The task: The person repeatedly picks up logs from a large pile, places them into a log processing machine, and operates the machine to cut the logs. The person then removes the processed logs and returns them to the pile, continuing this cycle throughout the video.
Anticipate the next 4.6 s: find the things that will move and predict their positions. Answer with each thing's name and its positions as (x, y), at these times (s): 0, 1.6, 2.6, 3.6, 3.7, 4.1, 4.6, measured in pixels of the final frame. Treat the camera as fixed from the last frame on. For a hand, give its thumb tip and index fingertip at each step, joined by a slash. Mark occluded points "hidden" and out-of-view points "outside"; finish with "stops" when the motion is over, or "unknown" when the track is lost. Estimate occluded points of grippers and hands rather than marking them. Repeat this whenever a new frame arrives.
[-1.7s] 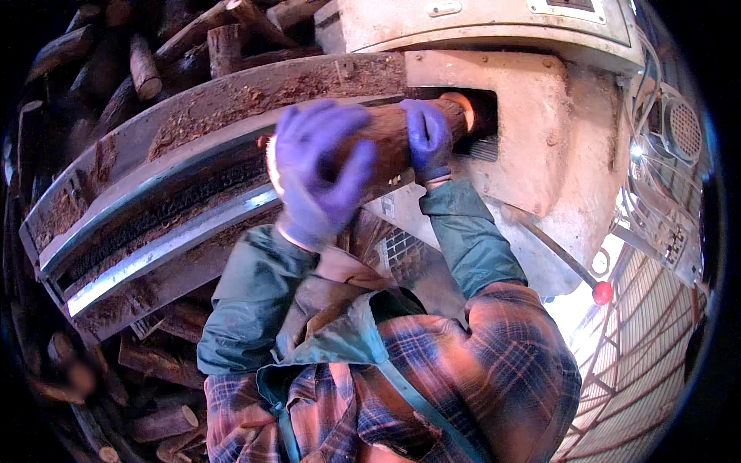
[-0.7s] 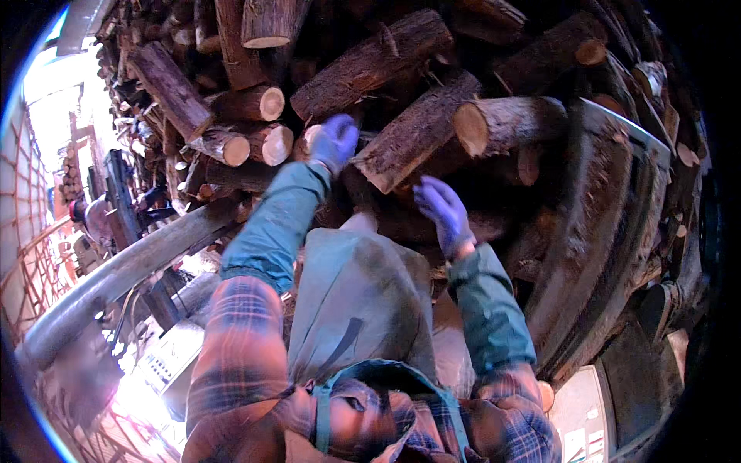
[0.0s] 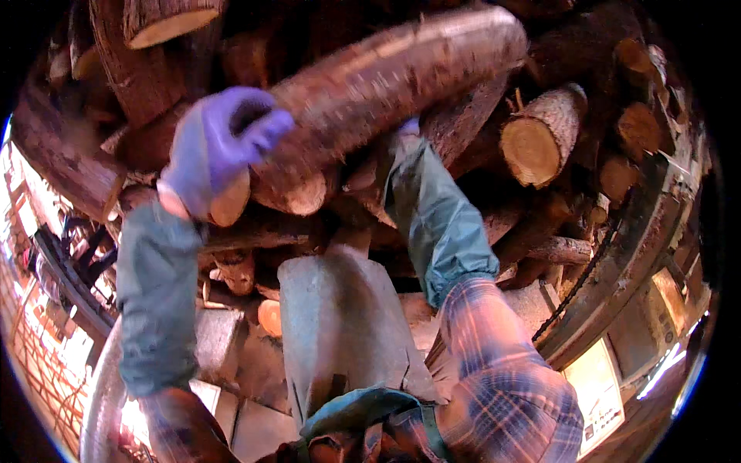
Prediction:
long dark reddish-brown log: (376, 93) (576, 373) hidden hidden hidden hidden (578, 454)
reddish log with a pale scar: (171, 19) (171, 19) (171, 19) (152, 165) (175, 177) (171, 275) (453, 370)
left hand: (286, 128)/(273, 99) (516, 428)/(517, 416) (170, 240)/(165, 240) (209, 274)/(197, 246) (190, 264)/(207, 238) (169, 310)/(190, 270) (390, 388)/(384, 334)
right hand: (417, 65)/(378, 49) (556, 377)/(559, 373) (223, 247)/(224, 204) (194, 178)/(207, 195) (248, 205)/(251, 215) (227, 287)/(230, 260) (496, 350)/(436, 313)

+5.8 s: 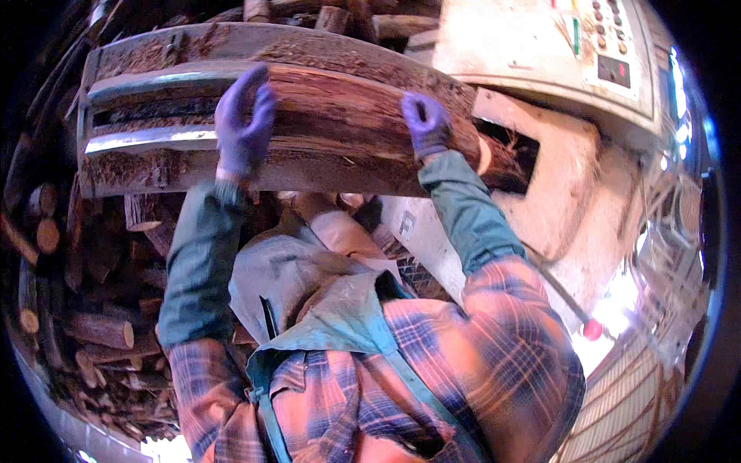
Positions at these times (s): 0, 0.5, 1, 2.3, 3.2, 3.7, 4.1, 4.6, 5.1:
reddish log with a pale scar: (359, 113) (365, 112) hidden hidden (461, 150) hidden hidden hidden hidden
pale grey-barked log: (195, 367) (195, 367) (195, 367) (188, 323) (285, 114) (269, 134) hidden hidden hidden
thick reddish log with a stripped bark patch: (188, 346) (188, 346) (188, 346) (188, 346) (188, 346) (188, 346) (188, 346) (188, 346) (199, 359)
left hand: (270, 90)/(263, 70) (312, 90)/(309, 80) (195, 343)/(201, 343) (263, 317)/(252, 292) (269, 236)/(267, 225) (248, 250)/(243, 242) (220, 315)/(220, 310) (199, 340)/(205, 337) (219, 360)/(220, 347)
right hand: (404, 102)/(408, 100) (422, 76)/(426, 75) (174, 314)/(175, 306) (174, 323)/(179, 302) (319, 134)/(302, 88) (270, 112)/(263, 94) (183, 310)/(178, 300) (165, 306)/(168, 302) (195, 346)/(199, 340)

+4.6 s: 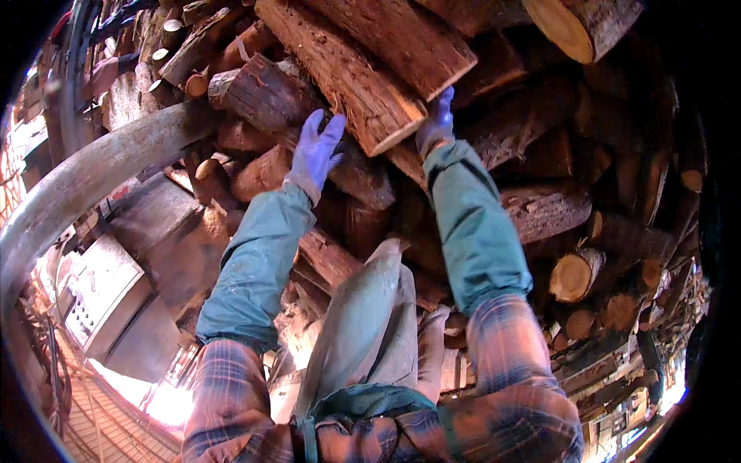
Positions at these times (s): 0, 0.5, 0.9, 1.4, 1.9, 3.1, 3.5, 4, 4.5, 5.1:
thick reddish log with a stripped bark patch: (342, 75) (298, 100) (271, 79) stops
dark rough-barked log: (295, 118) (295, 118) (273, 124) (281, 169) (392, 303) (512, 430) (504, 424) (528, 453) hidden hidden
reddish-brown fibrous-barked log: (399, 37) (399, 37) (399, 37) (399, 37) (399, 37) (399, 37) (399, 37) (399, 37) (375, 5) (336, 29)
left hand: (338, 121)/(321, 110) (265, 150)/(292, 155) (195, 75)/(201, 72) (194, 123)/(210, 118) (401, 409)/(407, 399) (465, 433)/(467, 425) (492, 422)/(497, 414) (466, 326)/(462, 311) (407, 121)/(384, 80) (370, 82)/(314, 77)
right hand: (445, 87)/(433, 79) (348, 133)/(350, 144) (390, 204)/(383, 205) (367, 200)/(342, 213) (411, 266)/(397, 243) (493, 420)/(503, 427) (477, 427)/(488, 429) (524, 385)/(527, 368) (463, 38)/(453, 33) (417, 70)/(406, 73)

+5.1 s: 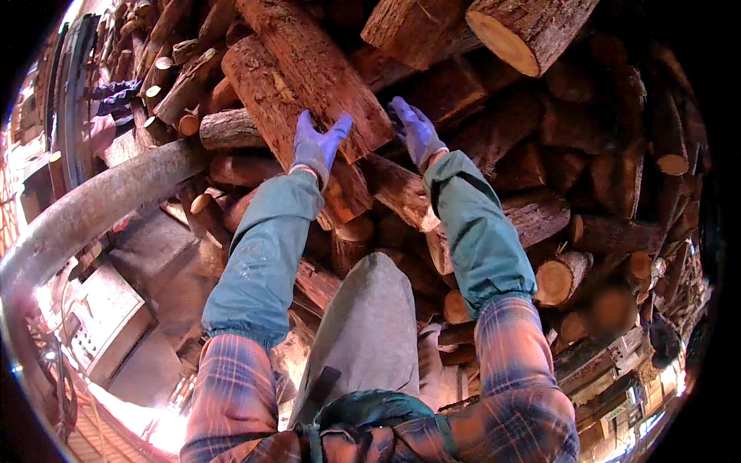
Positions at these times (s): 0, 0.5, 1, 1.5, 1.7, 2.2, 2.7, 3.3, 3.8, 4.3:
reddish-brown fibrous-barked log: (318, 72) (320, 121) (339, 165) (371, 336) (416, 381) outside (504, 452) outside stops
thick orange-brown log: (415, 28) (415, 28) (415, 28) (415, 28) (415, 28) (415, 28) (415, 28) (415, 28) (415, 28) (457, 12)
left hand: (351, 118)/(302, 113) (307, 150)/(295, 128) (313, 189)/(314, 178) (312, 333)/(331, 317) (360, 374)/(358, 344) (465, 459)/(487, 444) (448, 458)/(454, 449) (455, 403)/(457, 380) (394, 26)/outside (415, 20)/(422, 23)
right hand: (395, 104)/(387, 106) (361, 157)/(343, 172) (358, 190)/(353, 182) (381, 280)/(336, 287) (426, 343)/(394, 330) outside/(538, 444) (470, 435)/(487, 433) (511, 388)/(527, 373) (454, 18)/(453, 25) (461, 21)/(440, 29)

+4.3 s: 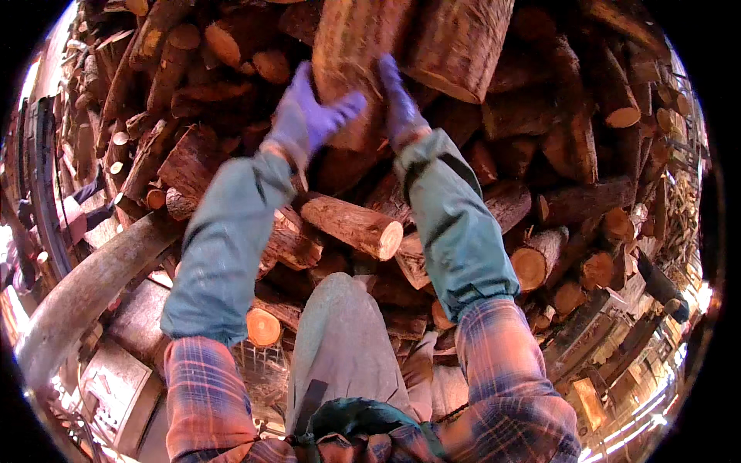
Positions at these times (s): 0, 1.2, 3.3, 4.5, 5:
thick reddish log with a stripped bark patch: (281, 235) (281, 235) (244, 197) (266, 207) (331, 301)
thick orange-brown log: (357, 64) (473, 363) hidden hidden hidden
left hand: (329, 74)/(341, 68) (469, 410)/(451, 367) (164, 142)/(173, 140) (228, 131)/(237, 128) (326, 356)/(326, 325)
right hand: (374, 58)/(361, 66) (485, 340)/(463, 330) (372, 222)/(382, 208) (325, 219)/(328, 209) (338, 252)/(317, 267)

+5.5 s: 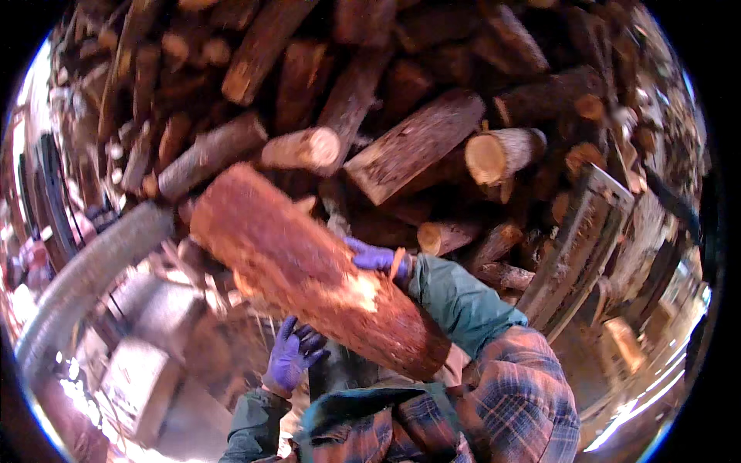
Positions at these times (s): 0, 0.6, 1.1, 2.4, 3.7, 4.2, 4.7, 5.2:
thick reddish log with a stripped bark patch: (318, 272) (517, 317) (533, 337) hidden hidden (507, 394) stops
thick red-brown log with furrowed bark: (365, 21) (365, 21) (365, 21) (365, 21) (442, 74) (426, 118) (403, 226) (526, 319)
left hand: (306, 342)/(316, 323) (459, 328)/(479, 325) (493, 386)/(492, 377) (334, 91)/(316, 63) (351, 109)/(351, 105) (388, 121)/(390, 121) (371, 222)/(375, 217) (490, 306)/(489, 293)
right hand: (353, 259)/(327, 241) (554, 339)/(558, 310) (540, 350)/(537, 344) (476, 135)/(480, 113) (475, 179)/(483, 156) (441, 90)/(439, 100) (423, 204)/(409, 199) (545, 312)/(533, 280)

